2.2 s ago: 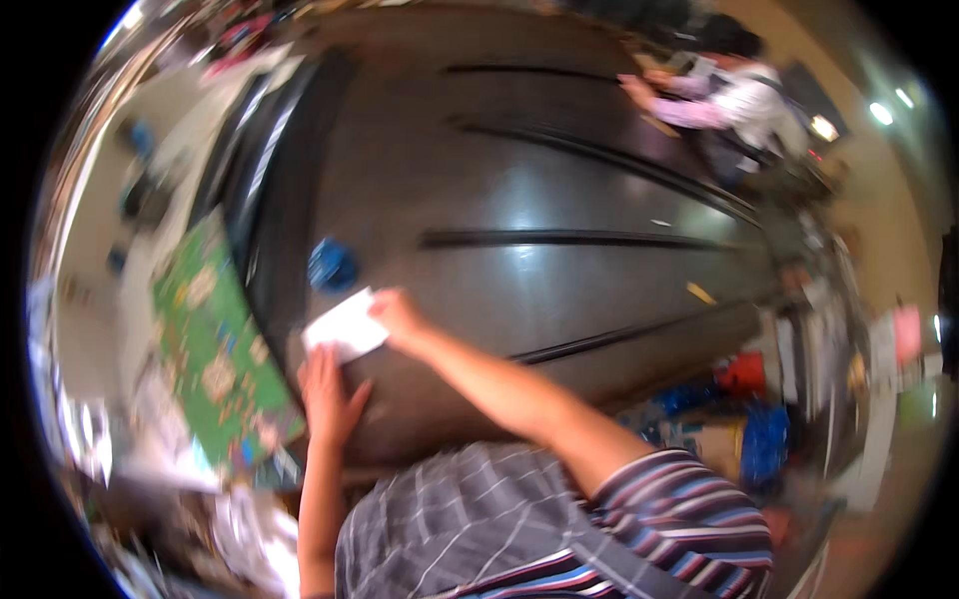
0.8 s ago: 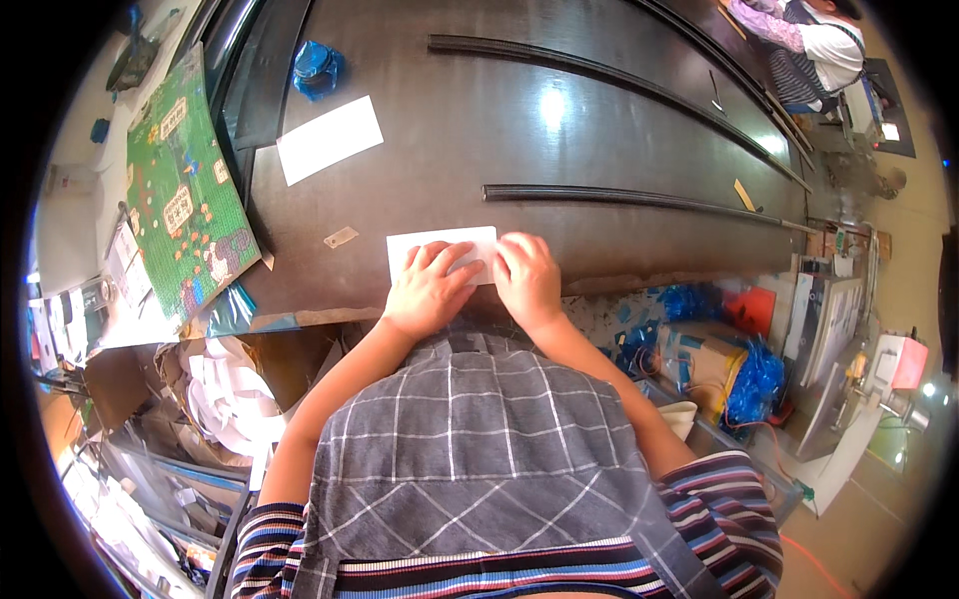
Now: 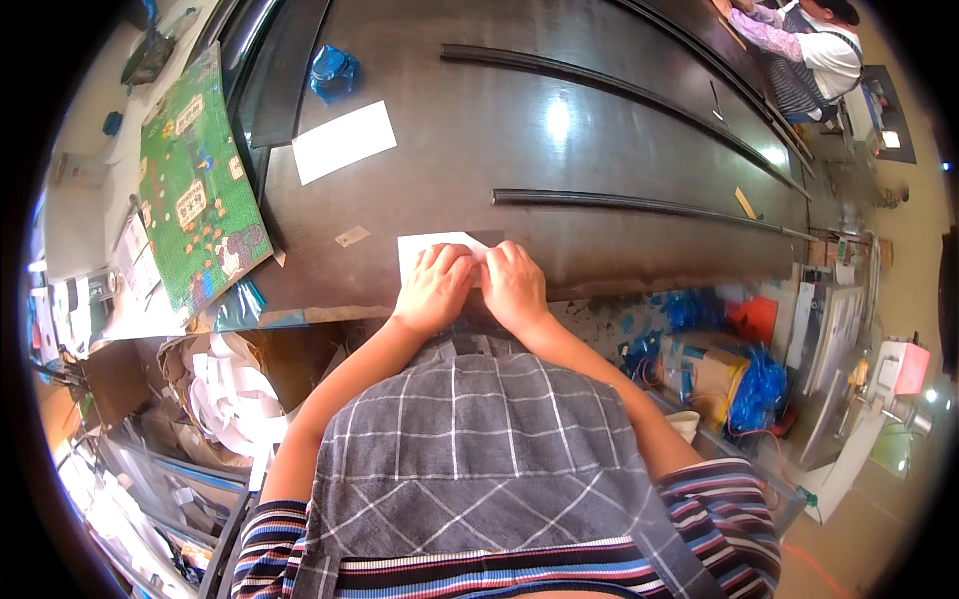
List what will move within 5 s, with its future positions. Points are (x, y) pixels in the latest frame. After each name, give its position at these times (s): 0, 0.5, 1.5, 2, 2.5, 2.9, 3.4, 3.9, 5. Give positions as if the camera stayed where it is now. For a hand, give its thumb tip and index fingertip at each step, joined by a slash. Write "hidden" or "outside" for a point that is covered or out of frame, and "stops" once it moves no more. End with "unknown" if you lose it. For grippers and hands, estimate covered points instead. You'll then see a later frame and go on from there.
black rectangular adhesive patch: (482, 240) (459, 244) (455, 257) (462, 268) (538, 241) (534, 232) (532, 232) (530, 235) (520, 236)
white backing paper: (435, 249) (436, 270) (464, 286) (476, 277) (508, 269) (514, 263) (514, 265) (511, 265) hidden
left hand: (467, 284)/(474, 259) (466, 278)/(487, 234) (439, 328)/(443, 270) (430, 302)/(438, 288) (486, 237)/(489, 236) (495, 208)/(497, 222) (492, 208)/(495, 221) (490, 203)/(494, 218) (596, 180)/(577, 135)
right hand: (485, 269)/(490, 262) (483, 289)/(488, 288) (498, 306)/(532, 250) (550, 291)/(561, 265) (571, 251)/(567, 254) (574, 230)/(567, 236) (571, 229)/(568, 237) (569, 231)/(561, 237) (569, 233)/(560, 241)

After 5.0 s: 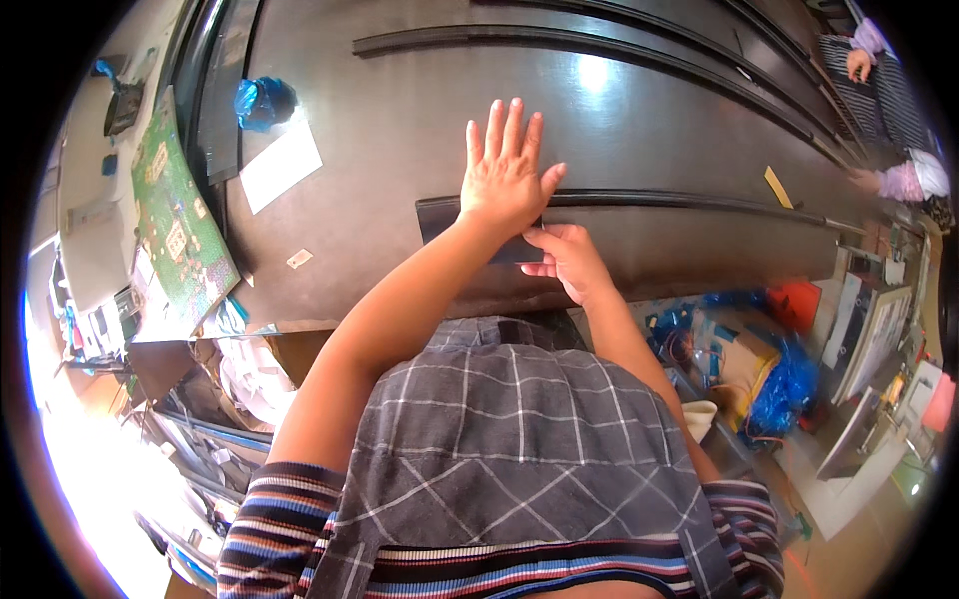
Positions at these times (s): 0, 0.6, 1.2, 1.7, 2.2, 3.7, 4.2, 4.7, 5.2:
black rectangular adhesive patch: (477, 235) (476, 240) (495, 237) (487, 231) (487, 231) (501, 230) (497, 229) (498, 229) (518, 235)
white backing paper: hidden (445, 271) (554, 307) (375, 302) hidden hidden hidden hidden hidden
left hand: (562, 166)/(534, 112) (466, 165)/(439, 121) (547, 177)/(540, 125) (374, 313)/(370, 285) (258, 313)/(232, 297) (471, 246)/(448, 190) (473, 246)/(450, 190) (473, 241)/(469, 193) (528, 205)/(539, 191)
right hand: (529, 232)/(522, 239) (515, 251)/(501, 247) (592, 320)/(581, 336) (407, 283)/(415, 265) (331, 253)/(334, 251) (556, 214)/(560, 216) (551, 222)/(555, 222) (541, 238)/(541, 235) (568, 252)/(568, 242)

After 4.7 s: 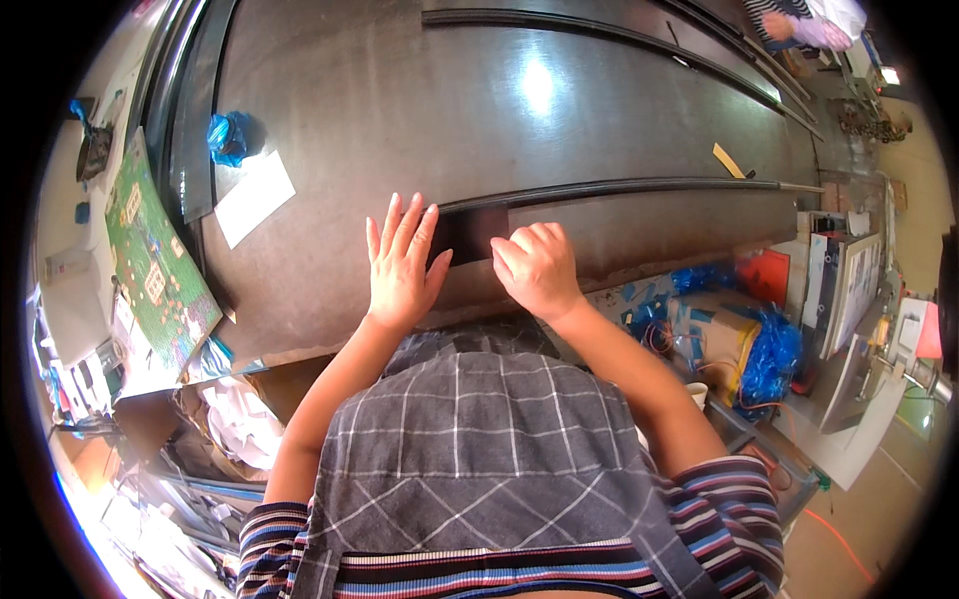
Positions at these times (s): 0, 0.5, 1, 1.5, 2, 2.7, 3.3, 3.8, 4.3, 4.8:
black rectangular adhesive patch: (465, 235) (485, 239) (452, 238) (452, 238) (464, 247) (436, 238) (392, 244) (380, 238) (398, 216) hidden
blue protective film piece: hidden hidden (420, 259) (205, 410) (230, 434) stops
green cartoon foam mat: (154, 265) (154, 265) (154, 265) (154, 265) (164, 256) (353, 132) (342, 143) (343, 139) (353, 142) (353, 142)
long black wrapped rod: (614, 186) (614, 186) (614, 186) (614, 186) (656, 191) (625, 210) (628, 206) (624, 203) (613, 195) (600, 154)
small razor blade: hidden hidden (472, 281) (219, 345) stops
left hand: (442, 254)/(433, 207) (489, 212)/(498, 197) (416, 298)/(410, 294) (213, 372)/(214, 369) (168, 361)/(169, 349) (322, 267)/(314, 257) (313, 285)/(308, 279) (318, 277)/(295, 276) (391, 247)/(348, 207) (363, 138)/(331, 107)
right hand: (506, 241)/(505, 237) (534, 250)/(533, 240) (490, 288)/(486, 274) (428, 263)/(420, 238) (561, 203)/(551, 194) (541, 242)/(539, 223) (494, 246)/(494, 231) (479, 249)/(479, 227) (465, 220)/(504, 170) (442, 117)/(482, 73)

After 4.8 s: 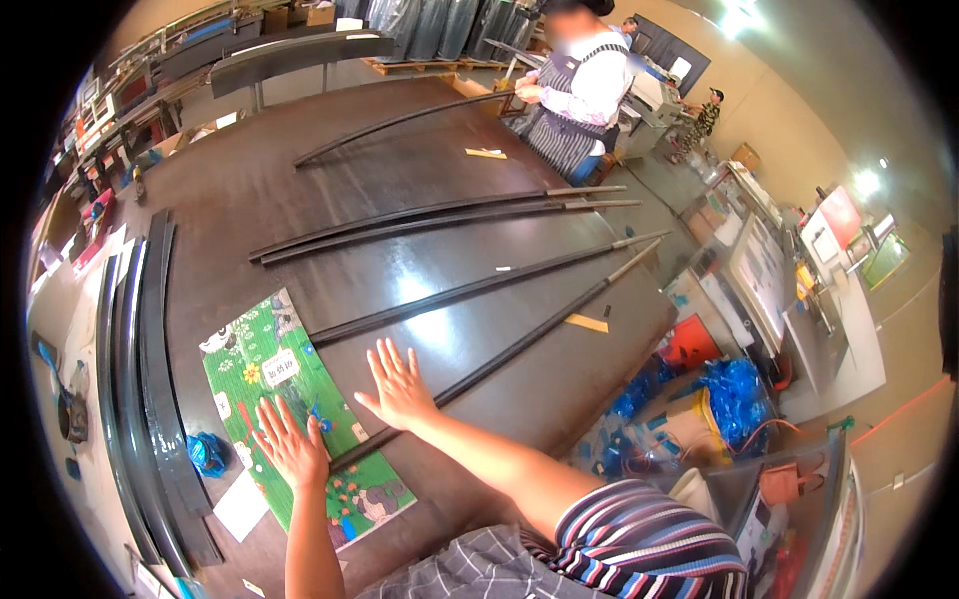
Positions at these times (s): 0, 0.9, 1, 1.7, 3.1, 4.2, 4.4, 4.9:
green cartoon foam mat: (300, 419) (300, 419) (300, 419) (300, 419) (302, 432) (193, 537) stops
long black wrapped rod: (487, 368) (465, 412) (462, 413) (481, 401) (489, 395) (483, 405) (492, 390) (481, 389)
left hand: (310, 423)/(278, 401) (257, 506)/(241, 487) (252, 518)/(238, 499) (320, 437)/(289, 418) (275, 495)/(259, 493) (327, 454)/(302, 436) (323, 456)/(298, 437) (306, 440)/(278, 422)
right hand: (361, 393)/(376, 348) (330, 441)/(341, 396) (321, 442)/(332, 397) (388, 402)/(406, 362) (439, 436)/(432, 427) (444, 439)/(434, 429) (460, 420)/(458, 400) (592, 333)/(600, 332)

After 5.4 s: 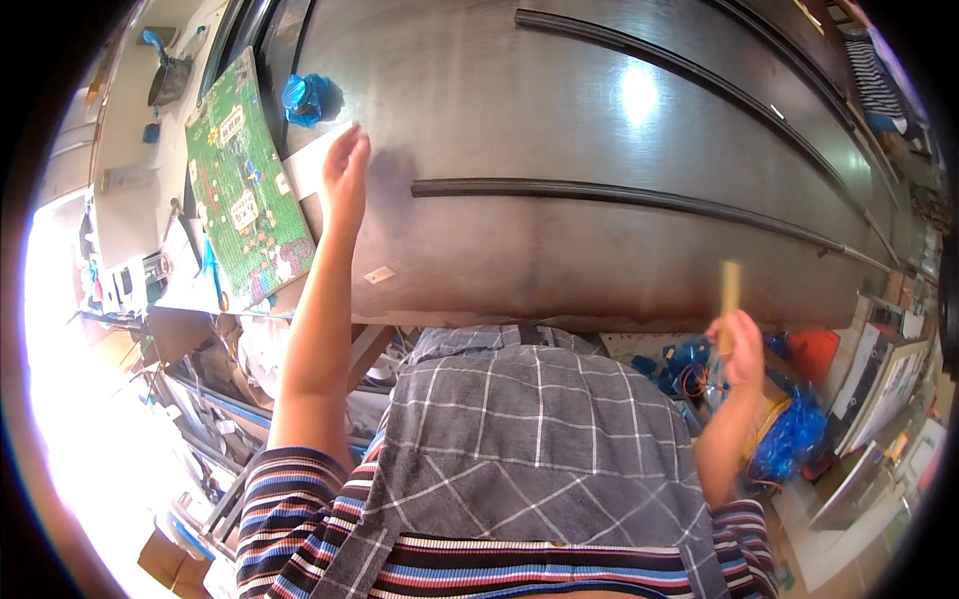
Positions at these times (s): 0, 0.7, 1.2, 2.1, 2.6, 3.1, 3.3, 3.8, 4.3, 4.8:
long black wrapped rod: (637, 196) (633, 196) (623, 196) (600, 194) (601, 191) (630, 196) (647, 201) (701, 173) (747, 164) (775, 179)
long black wrapped rod: (712, 82) (712, 82) (712, 82) (712, 82) (712, 82) (712, 82) (712, 82) (712, 82) (712, 82) (740, 118)
flat yellow scraper strip: (728, 304) (453, 184) (440, 216) (424, 197) (372, 233) (411, 215) (420, 205) (421, 139) (516, 181) (529, 172)
left hand: (368, 143)/(363, 128) (434, 200)/(429, 176) (435, 204)/(431, 177) (432, 203)/(428, 173) (393, 206)/(391, 211) (419, 203)/(410, 215) (422, 205)/(408, 219) (411, 136)/(406, 139) (490, 180)/(483, 172) (590, 67)/(597, 36)
right hand: (728, 313)/(723, 314) (473, 192)/(475, 214) (464, 205)/(476, 246) (442, 200)/(451, 237) (499, 212)/(509, 220) (635, 154)/(674, 137) (631, 154)/(671, 137) (671, 148)/(713, 136) (697, 124)/(740, 112) (796, 159)/(820, 163)

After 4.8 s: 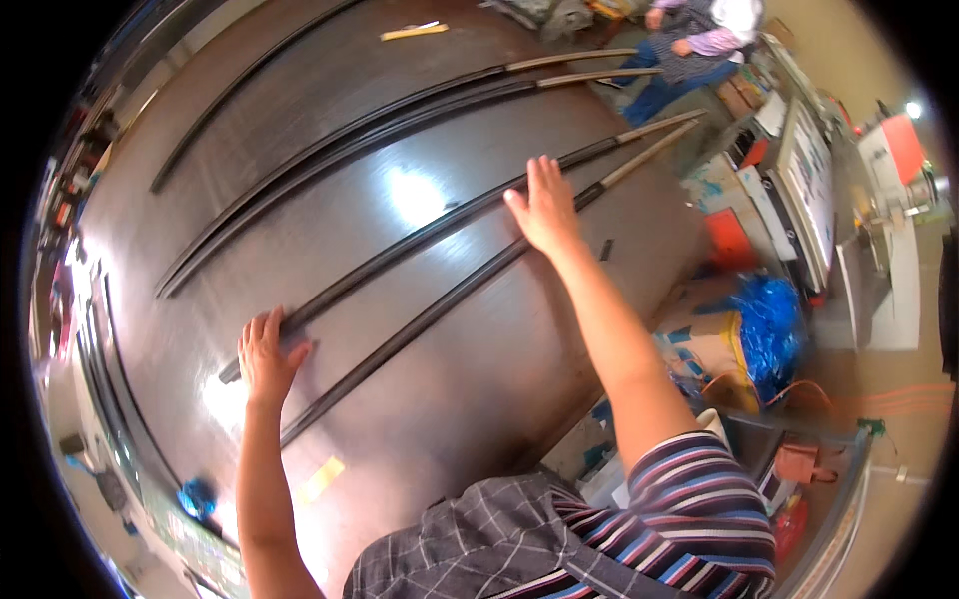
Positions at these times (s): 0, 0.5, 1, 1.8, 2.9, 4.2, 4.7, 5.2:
long black wrapped rod: (427, 234) (456, 247) (516, 340) (534, 373) (567, 351) (570, 344) stops
small razor blade: (607, 250) (607, 250) (607, 250) (607, 250) (616, 247) (646, 299) stops
left hand: (297, 344)/(276, 319) (305, 389)/(277, 383) (347, 505)/(333, 502) (374, 526)/(354, 516) (574, 375)/(553, 357) (576, 352)/(558, 331) stops
right hand: (508, 193)/(535, 159) (605, 154)/(572, 159) (600, 235)/(585, 258) (650, 268)/(647, 262) (606, 255)/(601, 249) (637, 307)/(633, 308) stops

